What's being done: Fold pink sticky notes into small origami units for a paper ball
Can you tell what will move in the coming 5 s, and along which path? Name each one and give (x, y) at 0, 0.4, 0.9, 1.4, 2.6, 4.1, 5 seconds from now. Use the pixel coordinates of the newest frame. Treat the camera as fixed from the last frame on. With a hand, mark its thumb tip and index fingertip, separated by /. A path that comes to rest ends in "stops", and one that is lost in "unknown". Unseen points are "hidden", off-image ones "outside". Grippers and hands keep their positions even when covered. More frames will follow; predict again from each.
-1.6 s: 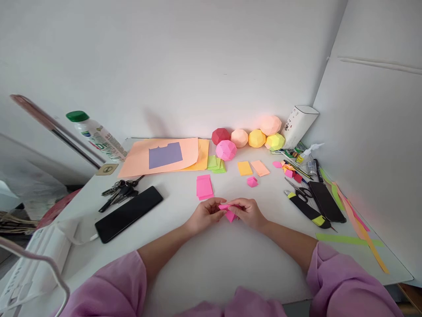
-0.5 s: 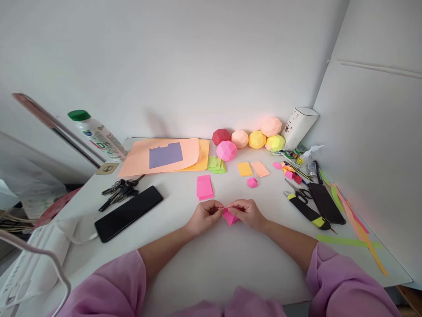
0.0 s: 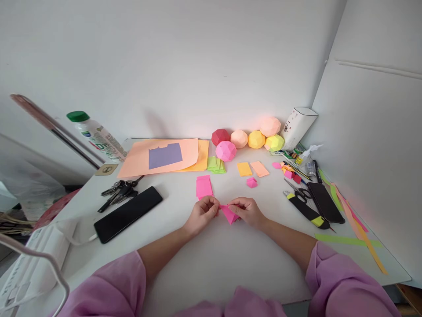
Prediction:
left hand: (221, 205)/(219, 208) (225, 211)/(223, 213) (226, 211)/(224, 214) (222, 208)/(217, 211) (223, 204)/(221, 199) (224, 212)/(226, 201) (227, 214)/(233, 210)
right hand: (230, 207)/(227, 209) (227, 211)/(226, 213) (228, 211)/(228, 213) (234, 209)/(237, 209) (229, 209)/(229, 205) (229, 213)/(232, 215) (230, 210)/(232, 211)

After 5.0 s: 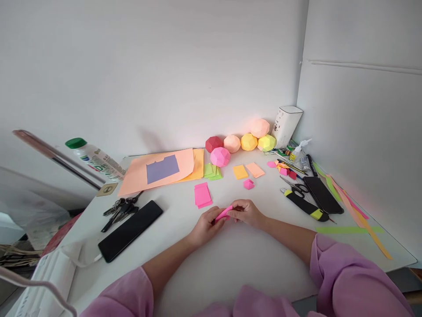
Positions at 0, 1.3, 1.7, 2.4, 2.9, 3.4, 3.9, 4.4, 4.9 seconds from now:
folded pink sticky note: (224, 213) (223, 218) (223, 218) (222, 218) (223, 219) (224, 220) (223, 221) (223, 221) (226, 222)
left hand: (226, 218)/(232, 213) (224, 220)/(226, 227) (224, 221)/(224, 228) (223, 221)/(220, 229) (224, 217)/(226, 219) (223, 216)/(224, 220) (220, 213)/(223, 219) (221, 215)/(221, 220) (225, 217)/(224, 222)

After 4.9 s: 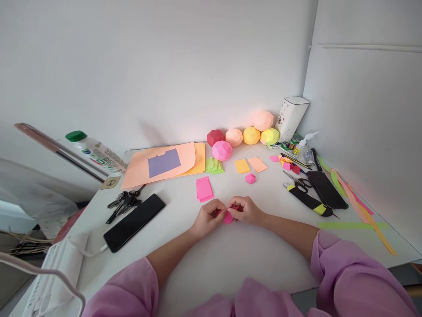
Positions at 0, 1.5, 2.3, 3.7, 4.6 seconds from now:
folded pink sticky note: (228, 216) (225, 208) stops
left hand: (227, 211)/(226, 215) (219, 202)/(218, 204) (221, 203)/(221, 200) (224, 206)/(225, 198) (224, 207)/(225, 199)
right hand: (229, 212)/(230, 213) (233, 201)/(235, 205) (231, 204)/(227, 198) (231, 202)/(229, 205) (231, 202)/(228, 202)

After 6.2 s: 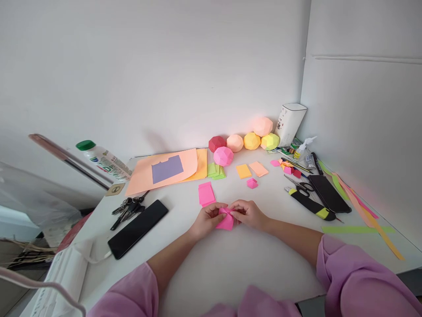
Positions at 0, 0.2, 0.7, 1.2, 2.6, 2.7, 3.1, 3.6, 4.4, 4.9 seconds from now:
left hand: (227, 214)/(228, 207) (226, 213)/(227, 207) (227, 213)/(227, 206) (227, 214)/(231, 214) (227, 215)/(231, 215) (227, 215)/(231, 216) (228, 216)/(228, 220) (228, 217)/(226, 223) (229, 218)/(226, 226) (227, 213)/(215, 225)
right hand: (231, 214)/(229, 212) (231, 214)/(229, 213) (230, 216)/(229, 213) (230, 214)/(230, 217) (230, 214)/(231, 217) (230, 215)/(231, 218) (231, 217)/(232, 221) (231, 218)/(233, 224) (233, 221)/(236, 223) (234, 218)/(237, 221)

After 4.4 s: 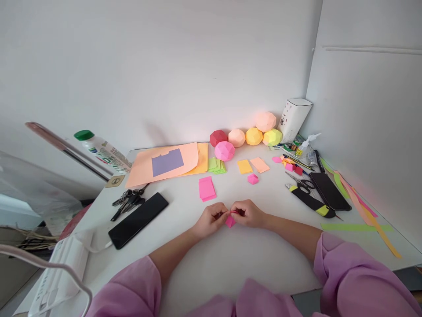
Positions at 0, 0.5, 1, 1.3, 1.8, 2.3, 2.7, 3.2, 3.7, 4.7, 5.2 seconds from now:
folded pink sticky note: (230, 219) (230, 216) (231, 215) (230, 213) (228, 209) stops
left hand: (229, 213)/(226, 220) (227, 208)/(215, 219) (228, 211)/(223, 218) (228, 209)/(224, 216) (226, 207)/(224, 213) (225, 204)/(223, 201) (227, 208)/(229, 203) (228, 208)/(229, 203) (229, 209)/(229, 202) (229, 210)/(231, 205) (229, 210)/(231, 205)
right hand: (233, 215)/(236, 218) (234, 212)/(237, 215) (233, 212)/(235, 214) (232, 213)/(235, 214) (233, 205)/(229, 205) (233, 206)/(228, 199) (232, 207)/(228, 203) (232, 207)/(228, 204) (231, 206)/(230, 205) stops

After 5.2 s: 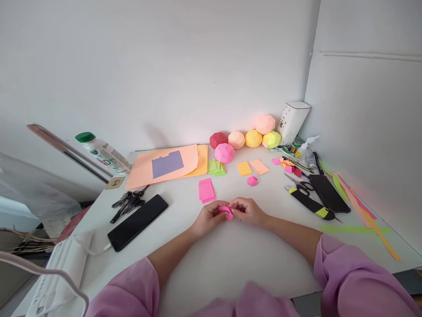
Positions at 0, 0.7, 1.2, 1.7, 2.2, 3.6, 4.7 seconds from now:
left hand: (229, 212)/(230, 207) (228, 210)/(229, 205) (227, 210)/(229, 213) (227, 211)/(228, 214) (227, 213)/(228, 216) (225, 206)/(228, 218) (225, 204)/(224, 216)

